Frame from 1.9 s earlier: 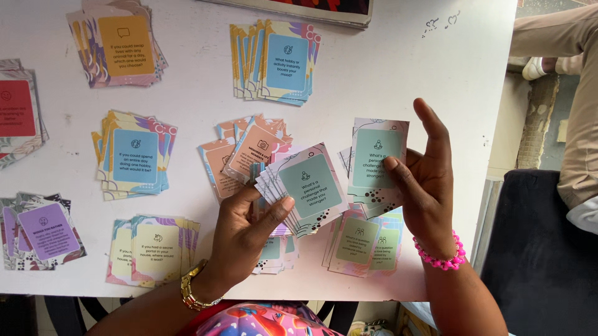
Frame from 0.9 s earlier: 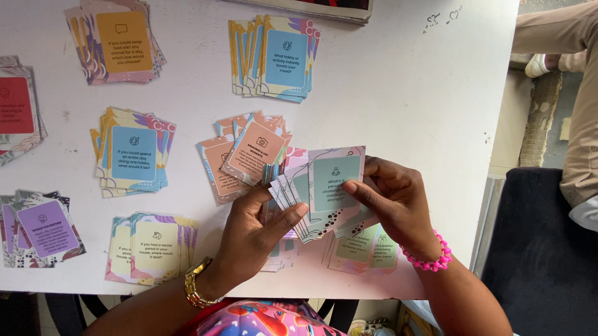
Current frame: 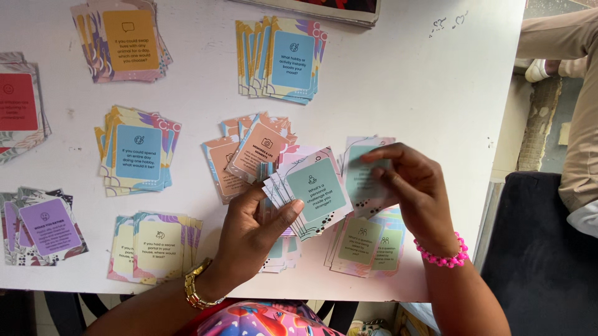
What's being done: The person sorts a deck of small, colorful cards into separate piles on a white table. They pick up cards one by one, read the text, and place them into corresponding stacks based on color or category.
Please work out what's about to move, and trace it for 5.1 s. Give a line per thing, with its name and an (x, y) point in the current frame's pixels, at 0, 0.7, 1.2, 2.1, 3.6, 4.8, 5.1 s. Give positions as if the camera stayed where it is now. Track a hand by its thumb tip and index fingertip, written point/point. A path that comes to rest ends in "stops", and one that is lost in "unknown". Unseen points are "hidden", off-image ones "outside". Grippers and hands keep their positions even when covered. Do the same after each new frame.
bunch of teal question cards: (370, 175) (353, 197) (376, 171) (355, 195) (358, 193) (400, 161) (368, 189)
left hand: (299, 206)/(302, 192) (307, 210)/(307, 190) (295, 204)/(298, 191) (308, 214)/(309, 190) (305, 211)/(306, 190) (287, 205)/(275, 214) (303, 212)/(309, 196)
right hand: (376, 169)/(366, 160) (349, 190)/(350, 187) (386, 167)/(386, 157) (340, 205)/(351, 187) (353, 191)/(357, 182) (418, 172)/(411, 148) (351, 203)/(359, 180)

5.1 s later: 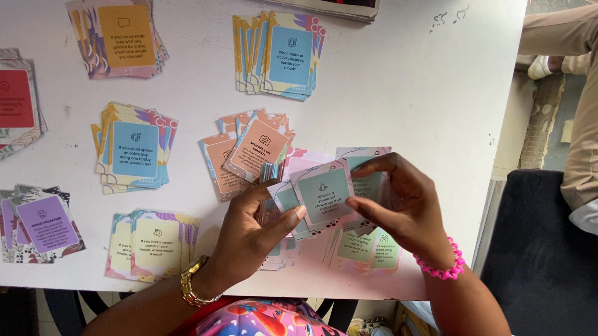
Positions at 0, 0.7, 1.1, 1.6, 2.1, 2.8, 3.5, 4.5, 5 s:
deck of colorful cards: (299, 191) (283, 182) (292, 190) (299, 195) (300, 194) (291, 189) (290, 188) (367, 182) (369, 171)
bunch of teal question cards: (366, 187) (392, 153) (358, 188) (328, 201) (340, 205) (382, 131) (356, 138) (371, 123) (371, 123)
pink heart card: hidden hidden hidden hidden hidden (300, 187) (299, 186) (371, 181) (382, 170)
left hand: (301, 210)/(307, 194) (279, 189)/(284, 179) (297, 198)/(280, 210) (311, 206)/(316, 187) (311, 224)/(308, 211) (292, 204)/(297, 197) (293, 201)/(296, 194) (356, 189)/(333, 132) (370, 184)/(344, 126)
right hand: (349, 201)/(358, 178) (393, 157)/(427, 104) (359, 191)/(375, 122) (340, 216)/(331, 170) (348, 207)/(329, 182) (382, 141)/(398, 125) (364, 155)/(401, 117) (385, 185)/(397, 188) (393, 169)/(393, 172)

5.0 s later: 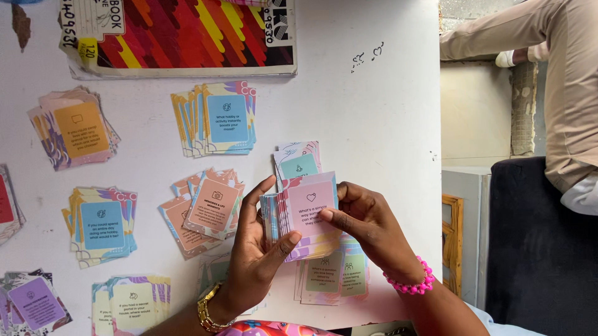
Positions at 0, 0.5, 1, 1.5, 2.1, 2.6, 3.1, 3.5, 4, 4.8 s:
deck of colorful cards: (299, 218) (291, 216) (261, 196) (257, 195) (299, 218) (298, 217) (292, 215) (288, 218) (287, 217) (285, 209)
pink heart card: (313, 214) (323, 196) (379, 152) (334, 180) (364, 176) (364, 176) stops
pink heart card: hidden hidden (272, 191) (265, 189) (312, 215) (311, 213) (307, 213) (309, 214) (310, 212) (308, 204)
left hand: (297, 233)/(274, 178) (287, 229)/(274, 188) (253, 212)/(238, 185) (248, 206)/(232, 182) (290, 228)/(281, 196) (289, 227)/(279, 194) (286, 228)/(271, 195) (288, 231)/(272, 199) (289, 228)/(271, 197) (286, 224)/(263, 193)
right hand: (323, 212)/(326, 212) (331, 200)/(330, 210) (388, 158)/(397, 173) (344, 184)/(363, 196) (375, 181)/(394, 189) (372, 176)/(396, 187) (318, 213)/(332, 203) (312, 219)/(325, 218) (314, 215)/(328, 221) (324, 203)/(330, 212)

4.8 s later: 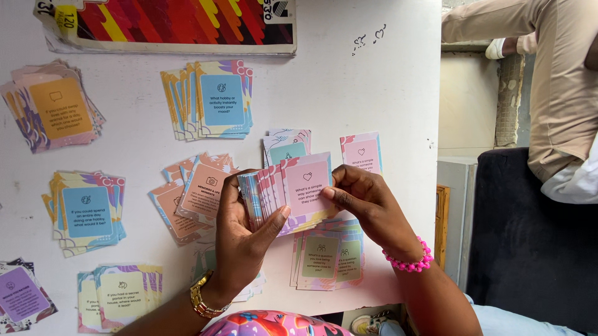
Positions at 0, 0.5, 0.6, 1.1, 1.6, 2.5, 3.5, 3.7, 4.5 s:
pink heart card: (309, 189) (336, 165) (360, 148) (365, 157) (357, 163) (356, 163) (356, 163) (356, 163) hidden
pink heart card: hidden (296, 190) (293, 186) (291, 188) (294, 188) (310, 191) (369, 154) (384, 147) (363, 159)
left hand: (287, 210)/(262, 179) (282, 206)/(258, 177) (280, 205)/(256, 176) (267, 206)/(254, 179) (269, 206)/(255, 178) (288, 209)/(271, 178) (282, 208)/(260, 176) stops
right hand: (325, 189)/(330, 198) (353, 170)/(347, 177) (371, 160)/(375, 169) (379, 164)/(387, 167) (377, 169)/(381, 158) (315, 201)/(331, 200) (371, 167)/(387, 176) (384, 160)/(400, 170) (365, 166)/(389, 158)

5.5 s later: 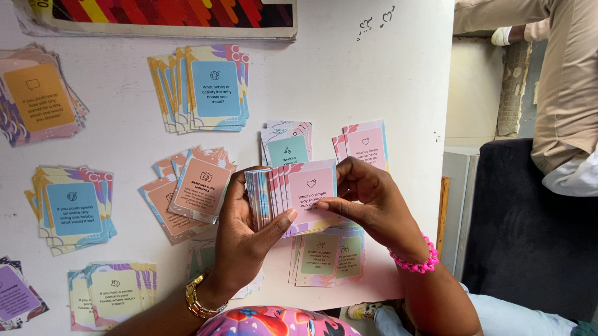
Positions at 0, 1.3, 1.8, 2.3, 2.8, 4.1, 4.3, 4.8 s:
pink heart card: (313, 196) (377, 150) (371, 147) (370, 149) (370, 149) (370, 149) (370, 149) hidden
pink heart card: hidden (301, 191) (303, 193) (303, 192) (308, 194) (374, 146) (423, 126) (377, 143)
left hand: (294, 212)/(272, 175) (279, 212)/(264, 177) (283, 213)/(267, 179) (283, 213)/(268, 179) (287, 212)/(270, 176) stops
right hand: (318, 203)/(335, 194) (375, 156)/(400, 128) (368, 156)/(394, 128) (364, 158)/(370, 154) (317, 203)/(334, 197) (386, 157)/(392, 162) (431, 140)/(436, 145) (378, 160)/(404, 138)

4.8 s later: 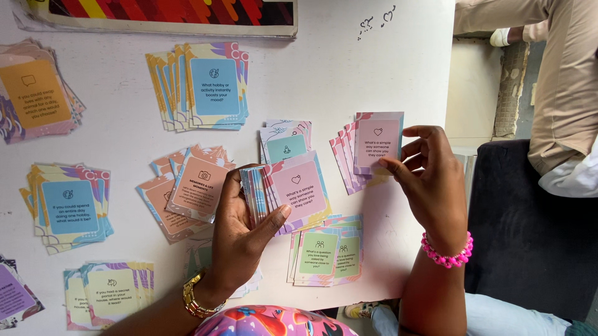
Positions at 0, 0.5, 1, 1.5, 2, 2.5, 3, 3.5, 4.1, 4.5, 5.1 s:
pink heart card: (301, 189) (302, 191) (303, 192) (310, 196) (312, 193) (320, 189) (347, 163) (432, 125) (377, 150) stops
right hand: (379, 159)/(405, 138) (377, 160)/(406, 140) (346, 175)/(353, 175) (323, 195)/(333, 195) (330, 186)/(331, 194) (329, 188)/(339, 195) (363, 162)/(364, 171) (445, 131)/(450, 148) (381, 151)/(404, 143) (381, 146)/(403, 139) (316, 202)/(332, 197)

